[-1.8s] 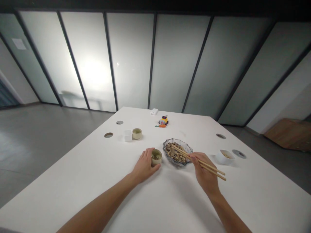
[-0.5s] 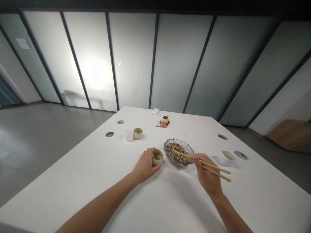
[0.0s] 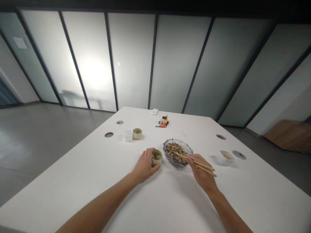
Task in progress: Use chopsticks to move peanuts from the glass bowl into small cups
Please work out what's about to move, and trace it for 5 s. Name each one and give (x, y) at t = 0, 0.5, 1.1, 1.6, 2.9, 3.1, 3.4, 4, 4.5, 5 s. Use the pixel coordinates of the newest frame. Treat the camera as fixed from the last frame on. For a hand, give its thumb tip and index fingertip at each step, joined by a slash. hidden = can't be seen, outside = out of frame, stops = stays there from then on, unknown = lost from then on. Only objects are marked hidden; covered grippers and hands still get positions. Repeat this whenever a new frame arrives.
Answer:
right hand: (187, 158)/(185, 160) (186, 159)/(184, 160) (195, 156)/(189, 157) (193, 156)/(190, 159) (189, 158)/(186, 159) (188, 158)/(186, 160) (194, 157)/(189, 158) (194, 155)/(190, 155) (194, 156)/(190, 157) (190, 157)/(186, 158)

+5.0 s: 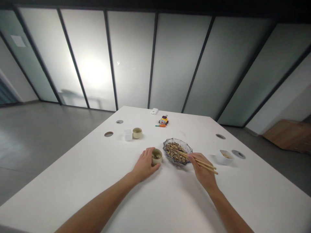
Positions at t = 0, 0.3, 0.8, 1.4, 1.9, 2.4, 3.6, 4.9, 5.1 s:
pair of wooden chopsticks: (195, 160) (197, 160) (192, 162) (197, 159) (196, 160) (198, 159) (190, 154) (194, 158) (193, 158)
right hand: (189, 156)/(186, 157) (192, 155)/(189, 157) (187, 158)/(183, 157) (191, 154)/(187, 155) (191, 154)/(187, 156) (196, 154)/(190, 155) (185, 150)/(182, 151) (190, 152)/(185, 155) (189, 154)/(185, 155)

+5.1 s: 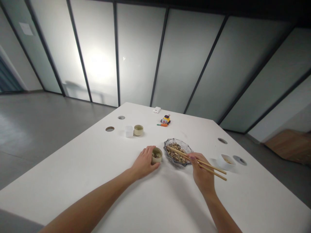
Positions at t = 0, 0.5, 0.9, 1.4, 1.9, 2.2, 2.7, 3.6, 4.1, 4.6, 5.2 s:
pair of wooden chopsticks: (195, 160) (187, 157) (190, 157) (198, 157) (200, 157) (201, 157) (199, 161) (196, 161) (191, 163) (197, 164) (192, 163)
right hand: (191, 155)/(186, 157) (181, 154)/(178, 154) (185, 153)/(182, 153) (197, 149)/(193, 153) (198, 150)/(195, 154) (200, 150)/(197, 154) (194, 154)/(190, 157) (193, 155)/(188, 157) (185, 158)/(182, 159) (195, 158)/(188, 160) (186, 159)/(183, 161)

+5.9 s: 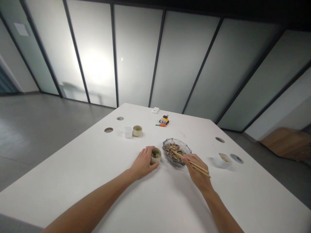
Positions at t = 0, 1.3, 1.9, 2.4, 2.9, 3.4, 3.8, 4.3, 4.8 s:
right hand: (184, 159)/(181, 160) (184, 157)/(180, 159) (189, 156)/(185, 157) (186, 158)/(182, 158) (190, 158)/(184, 159) (183, 158)/(179, 158) (185, 157)/(182, 158) (183, 158)/(180, 158) (192, 156)/(187, 158)

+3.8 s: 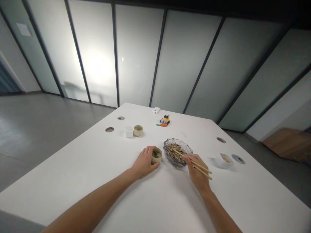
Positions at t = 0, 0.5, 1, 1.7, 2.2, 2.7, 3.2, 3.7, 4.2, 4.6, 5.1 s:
pair of wooden chopsticks: (192, 163) (190, 162) (196, 161) (195, 163) (201, 164) (195, 166) (196, 165) (201, 161) (201, 163) (195, 163) (193, 165)
right hand: (186, 157)/(183, 158) (184, 158)/(181, 158) (193, 156)/(188, 158) (189, 158)/(185, 161) (194, 158)/(190, 159) (192, 160)/(186, 162) (189, 159)/(185, 163) (200, 155)/(194, 158) (195, 157)/(191, 158) (188, 159)/(184, 160) (186, 159)/(182, 160)

